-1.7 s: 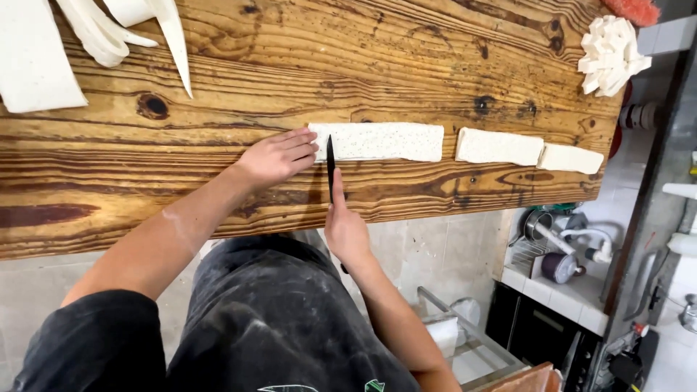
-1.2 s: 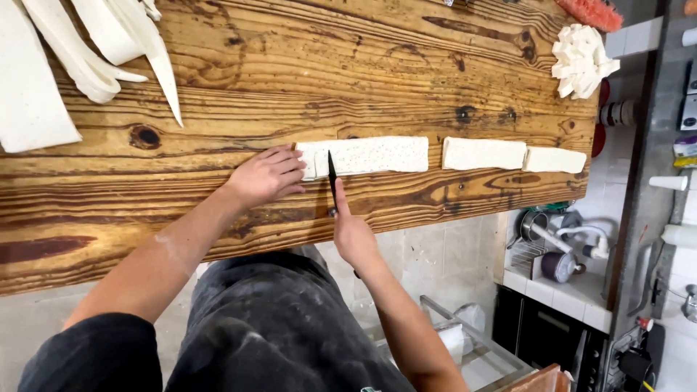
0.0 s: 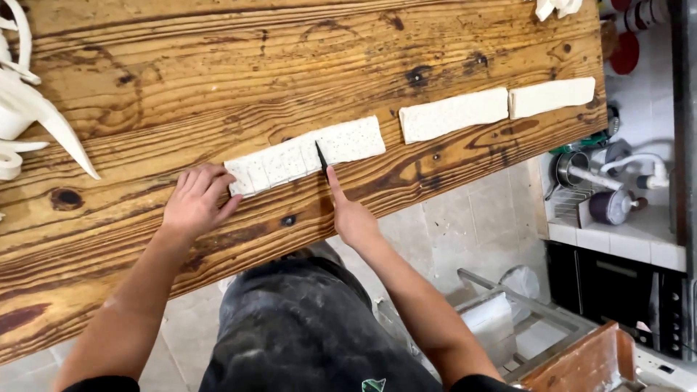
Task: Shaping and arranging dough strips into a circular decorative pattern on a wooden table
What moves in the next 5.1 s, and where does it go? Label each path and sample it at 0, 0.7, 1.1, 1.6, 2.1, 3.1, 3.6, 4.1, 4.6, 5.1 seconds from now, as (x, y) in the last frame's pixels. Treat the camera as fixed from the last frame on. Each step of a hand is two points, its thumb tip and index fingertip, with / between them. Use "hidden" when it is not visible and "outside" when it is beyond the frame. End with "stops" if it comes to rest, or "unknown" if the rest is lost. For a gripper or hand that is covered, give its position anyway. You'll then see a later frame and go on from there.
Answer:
black kitchen knife: (331, 185) (372, 179) (390, 196) (401, 185) (436, 205) (469, 150) (474, 141) (482, 135) (500, 142) (521, 134)
left hand: (239, 193)/(231, 179) (295, 171)/(297, 158) (350, 162)/(351, 143) (357, 160)/(356, 143) (386, 157)/(385, 134) (424, 139)/(421, 128) (436, 137)/(437, 121) (448, 133)/(450, 118) (465, 123)/(463, 113) (483, 118)/(478, 108)
right hand: (339, 208)/(332, 169) (378, 201)/(370, 164) (398, 214)/(387, 180) (410, 202)/(397, 170) (433, 214)/(435, 182) (471, 162)/(465, 130) (478, 156)/(472, 124) (489, 152)/(481, 122) (507, 152)/(497, 124) (528, 144)/(519, 117)

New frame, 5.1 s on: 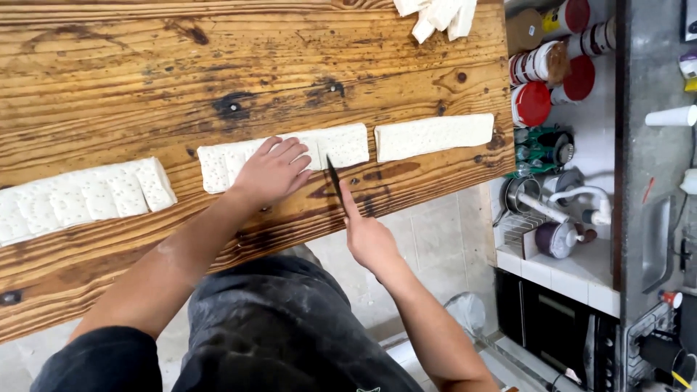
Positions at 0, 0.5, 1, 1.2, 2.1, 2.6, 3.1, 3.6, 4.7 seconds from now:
black kitchen knife: (342, 201) (368, 203) (363, 177) (368, 191) (417, 186) (436, 189) (461, 182) (478, 187) (474, 191)
left hand: (310, 172)/(308, 159) (342, 175)/(345, 153) (343, 181)/(346, 158) (340, 176)/(343, 158) (380, 173)/(385, 157) (398, 165)/(401, 149) (415, 165)/(418, 147) (428, 161)/(434, 141) (425, 169)/(432, 153)
right hand: (347, 216)/(343, 179) (370, 225)/(369, 188) (364, 197)/(363, 161) (373, 210)/(366, 176) (422, 200)/(416, 167) (440, 199)/(433, 166) (463, 192)/(458, 159) (478, 201)/(475, 168) (469, 202)/(482, 172)

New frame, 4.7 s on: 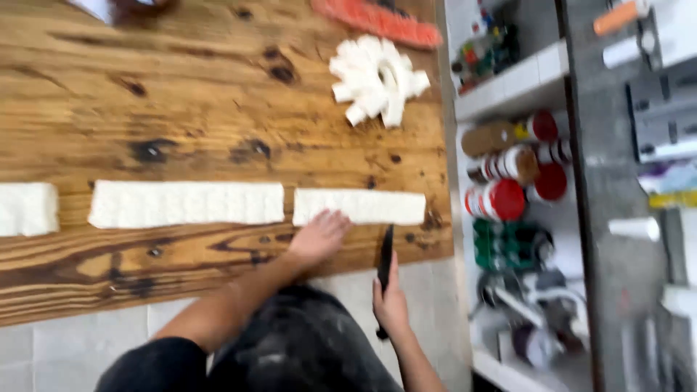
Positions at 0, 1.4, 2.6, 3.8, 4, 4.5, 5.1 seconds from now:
black kitchen knife: (384, 270) (402, 259) (448, 241) (431, 242) (428, 236) (450, 205) (424, 160)
left hand: (344, 240)/(351, 225) (376, 227)/(372, 215) (410, 229)/(412, 211) (412, 228)/(417, 216) (413, 227)/(418, 215) (322, 195)/(306, 176) (323, 221)/(311, 201)
right hand: (378, 282)/(395, 252) (411, 273)/(409, 241) (446, 258)/(455, 227) (434, 257)/(434, 229) (434, 254)/(431, 224) (448, 212)/(453, 189) (412, 200)/(426, 193)

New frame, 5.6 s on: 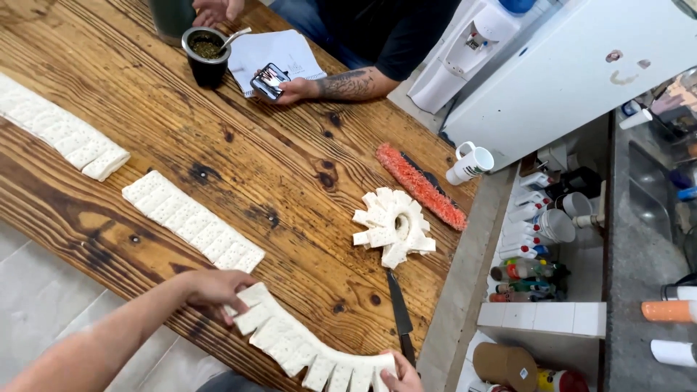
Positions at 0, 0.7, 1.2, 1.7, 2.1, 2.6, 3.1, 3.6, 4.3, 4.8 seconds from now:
shorter folded dough strip: (308, 354) (316, 337) (317, 323) (319, 318) (316, 324) (317, 321) (317, 320) (321, 316) (317, 323) (319, 324)
left hand: (249, 312)/(257, 303) (328, 286)/(341, 282) (343, 306)/(368, 305) (357, 305)/(357, 291) (344, 302)/(344, 299) (336, 289)/(332, 270) (315, 276)/(316, 262) (322, 271)/(325, 266) (319, 277)/(324, 275) (311, 286)/(313, 280)
right hand: (377, 366)/(378, 353) (352, 308)/(360, 292) (358, 317)/(368, 293) (346, 303)/(356, 284) (349, 317)/(352, 307) (345, 301)/(344, 299) (344, 299)/(345, 300) (340, 288)/(341, 287) (343, 291)/(344, 290) (343, 289)/(346, 291)

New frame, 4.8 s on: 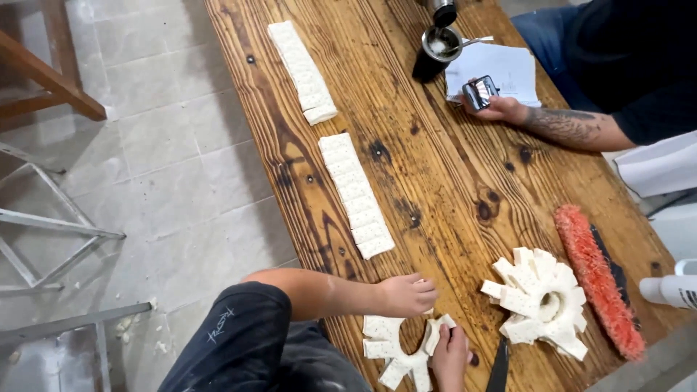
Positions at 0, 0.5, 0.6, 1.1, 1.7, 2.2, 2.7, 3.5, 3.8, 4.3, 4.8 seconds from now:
shorter folded dough strip: (407, 344) (401, 340) (401, 340) (399, 335) (400, 339) (398, 341) (400, 337) (403, 340) (406, 340) (435, 314) (458, 204)
left hand: (421, 305)/(426, 302) (423, 319)/(430, 310) (420, 318)/(429, 310) (422, 289)/(420, 276) (426, 315)/(436, 304) (422, 322)/(440, 310) (413, 309)/(423, 309) (411, 308)/(423, 282) (408, 323)/(421, 298) (434, 267)/(439, 284) (437, 168)/(450, 155)
right hand: (444, 328)/(445, 331) (440, 327)/(440, 326) (441, 326)/(440, 326) (429, 333)/(435, 331) (433, 330)/(442, 325) (434, 315)/(448, 309) (416, 339)/(431, 329) (426, 317)/(442, 308) (424, 332)/(440, 314) (475, 313)/(471, 308) (494, 220)/(512, 226)

